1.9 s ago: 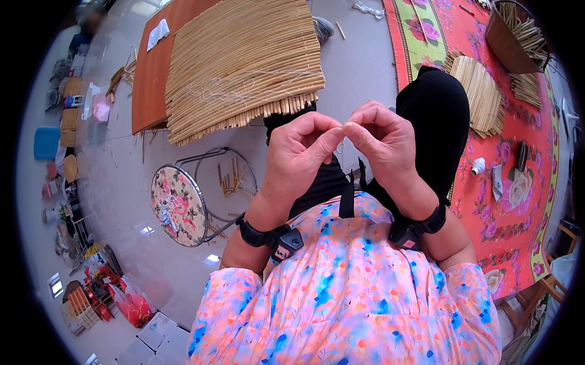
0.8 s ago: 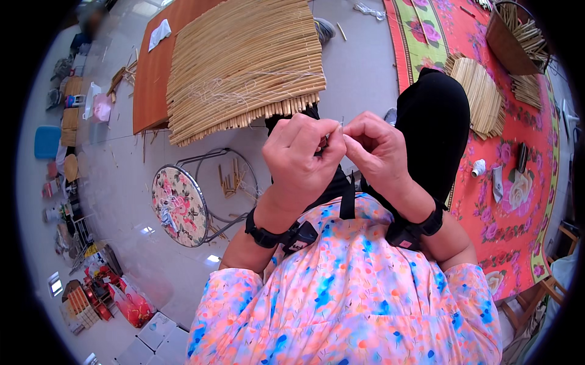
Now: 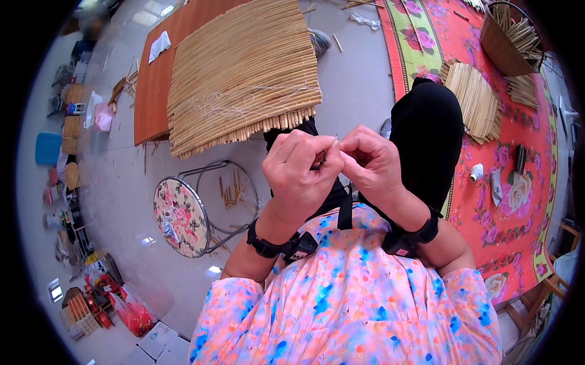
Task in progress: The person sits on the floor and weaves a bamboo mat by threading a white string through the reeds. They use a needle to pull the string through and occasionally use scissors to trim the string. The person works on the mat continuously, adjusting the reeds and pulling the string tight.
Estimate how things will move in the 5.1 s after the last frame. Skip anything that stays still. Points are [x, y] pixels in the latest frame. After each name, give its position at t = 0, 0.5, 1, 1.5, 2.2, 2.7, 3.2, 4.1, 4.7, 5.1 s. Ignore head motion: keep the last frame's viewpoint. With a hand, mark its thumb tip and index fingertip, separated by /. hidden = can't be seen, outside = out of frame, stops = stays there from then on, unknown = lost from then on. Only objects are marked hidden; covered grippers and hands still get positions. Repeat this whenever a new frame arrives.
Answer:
bamboo reed mat: [243, 75] [243, 75] [243, 75] [243, 75] [243, 75] [243, 75] [243, 75] [224, 71] [206, 89] [240, 101]
sewing needle: [336, 140] [334, 141] [334, 141] [335, 142] [335, 145] [328, 144] [327, 150] [270, 211] [243, 227] [293, 181]
left hand: [329, 147]/[328, 147] [327, 143]/[326, 145] [328, 148]/[327, 148] [329, 146]/[328, 147] [331, 147]/[331, 147] [323, 145]/[323, 145] [324, 146]/[325, 144] [243, 193]/[249, 189] [213, 208]/[222, 202] [272, 157]/[283, 157]
right hand: [335, 154]/[338, 153] [335, 154]/[337, 152] [335, 155]/[338, 153] [336, 154]/[338, 152] [337, 157]/[341, 154] [335, 156]/[337, 151] [332, 159]/[334, 154] [300, 76]/[297, 82] [309, 84]/[303, 92] [351, 121]/[343, 120]

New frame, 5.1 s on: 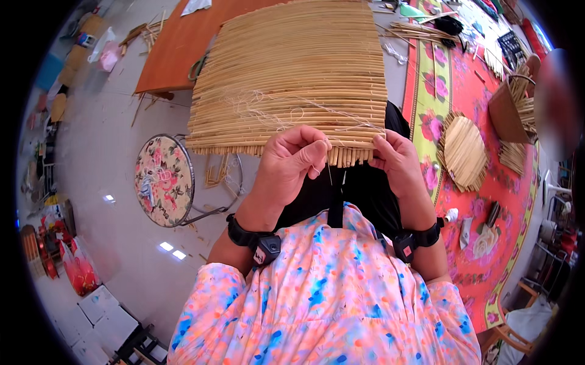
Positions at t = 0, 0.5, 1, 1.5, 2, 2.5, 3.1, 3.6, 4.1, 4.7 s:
sewing needle: [329, 169] [353, 171] [348, 173] [352, 181] [356, 183] [350, 180] [350, 168] [356, 173] [346, 178] [349, 179]
left hand: [319, 141]/[324, 145] [346, 154]/[349, 157] [347, 154]/[350, 151] [357, 155]/[355, 160] [362, 165]/[361, 172] [352, 155]/[352, 160] [351, 154]/[351, 152] [354, 165]/[351, 163] [350, 164]/[349, 162] [353, 166]/[350, 167]
right hand: [376, 135]/[367, 133] [368, 165]/[364, 149] [349, 173]/[348, 170] [366, 162]/[365, 149] [367, 160]/[368, 165] [371, 155]/[365, 152] [351, 166]/[351, 162] [364, 160]/[364, 155] [369, 164]/[373, 165] [362, 162]/[366, 157]

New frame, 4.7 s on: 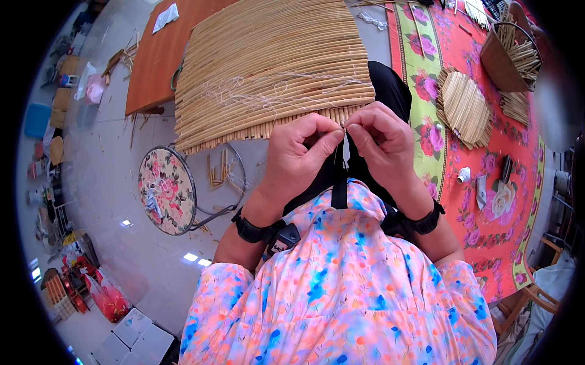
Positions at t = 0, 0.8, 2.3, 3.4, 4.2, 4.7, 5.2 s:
left hand: [338, 135]/[336, 136] [335, 131]/[334, 132] [333, 127]/[333, 126] [331, 128]/[329, 127] [337, 129]/[334, 129] [334, 125]/[332, 124] [322, 120]/[322, 116]
right hand: [348, 128]/[351, 122] [354, 126]/[345, 112] [346, 129]/[346, 117] [353, 133]/[346, 132] [359, 125]/[350, 129] [351, 123]/[339, 123] [340, 141]/[331, 129]

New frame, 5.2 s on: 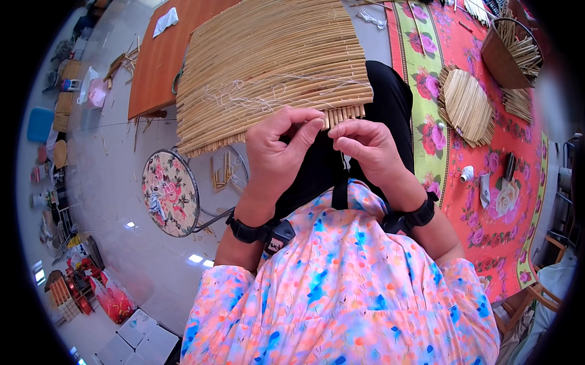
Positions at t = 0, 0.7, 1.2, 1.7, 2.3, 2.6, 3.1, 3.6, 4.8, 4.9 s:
sewing needle: [341, 155] [342, 165] [339, 166] hidden hidden hidden hidden hidden [314, 129] [316, 132]
green-handled scissors: [177, 80] [177, 80] [177, 80] [177, 80] [177, 80] [177, 80] [177, 80] [177, 80] [139, 75] [139, 77]
left hand: [319, 123]/[319, 118] [318, 129]/[319, 125] [293, 110]/[293, 100] [186, 157]/[170, 147] [175, 173]/[164, 168] [203, 131]/[190, 120] [196, 123]/[186, 112] [172, 90]/[169, 89] [156, 97]/[151, 87] [174, 106]/[163, 93]
right hand: [338, 142]/[329, 131] [338, 157]/[323, 130] [334, 165]/[318, 138] [347, 158]/[331, 122] [347, 154]/[333, 119] [347, 159]/[334, 114] [329, 171]/[319, 112] [335, 150]/[338, 88] [325, 139]/[349, 66] [324, 141]/[349, 66]

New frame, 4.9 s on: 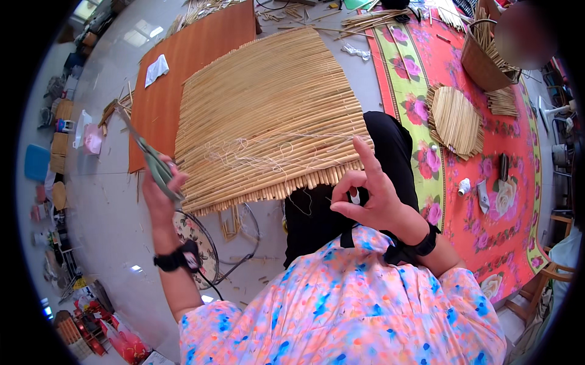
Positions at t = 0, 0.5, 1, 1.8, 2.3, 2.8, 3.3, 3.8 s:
sewing needle: [330, 201] [342, 219] [343, 230] [338, 232] [337, 231] [337, 229] [337, 231] hidden
green-handled scissors: [148, 153] [281, 207] [286, 206] [280, 208] [280, 214] [261, 208] [283, 211] [132, 190]
left hand: [184, 174]/[170, 160] [273, 236]/[265, 213] [275, 235]/[270, 215] [265, 235]/[260, 219] [266, 242]/[262, 226] [264, 237]/[255, 221] [268, 239]/[262, 220] [188, 203]/[176, 186]
right hand: [337, 204]/[355, 138] [346, 218]/[364, 167] [345, 228]/[365, 176] [342, 230]/[354, 179] [342, 229]/[352, 181] [342, 228]/[350, 173] [341, 230]/[351, 179] [346, 221]/[348, 163]

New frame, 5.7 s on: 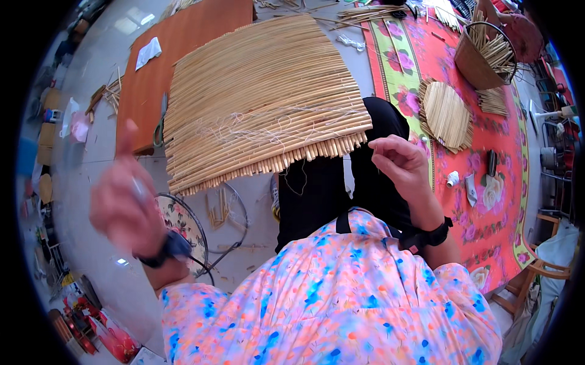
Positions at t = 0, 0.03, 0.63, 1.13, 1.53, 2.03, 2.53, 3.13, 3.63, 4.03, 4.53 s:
sewing needle: [377, 162] [372, 162] [387, 173] [387, 177] [391, 174] [391, 172] [385, 181] [389, 177] [385, 169] [385, 175] [372, 192]
white string: [239, 126] [239, 126] [239, 126] [239, 126] [239, 126] [239, 126] [237, 128] [236, 129] [251, 130] [247, 137] [234, 138]
left hand: [134, 200]/[134, 203] [154, 261]/[150, 247] outside outside outside [340, 230]/[324, 225] [307, 128]/[300, 127] [306, 124]/[302, 125] [289, 185]/[289, 186] [354, 215]/[349, 210] [352, 190]/[349, 186]
right hand: [375, 158]/[373, 145] [374, 158]/[371, 145] [387, 168]/[383, 153] [387, 173]/[381, 157] [389, 171]/[385, 156] [390, 170]/[385, 154] [385, 178]/[382, 165] [389, 171]/[385, 158] [384, 165]/[380, 154] [383, 170]/[379, 159] [371, 194]/[360, 161]

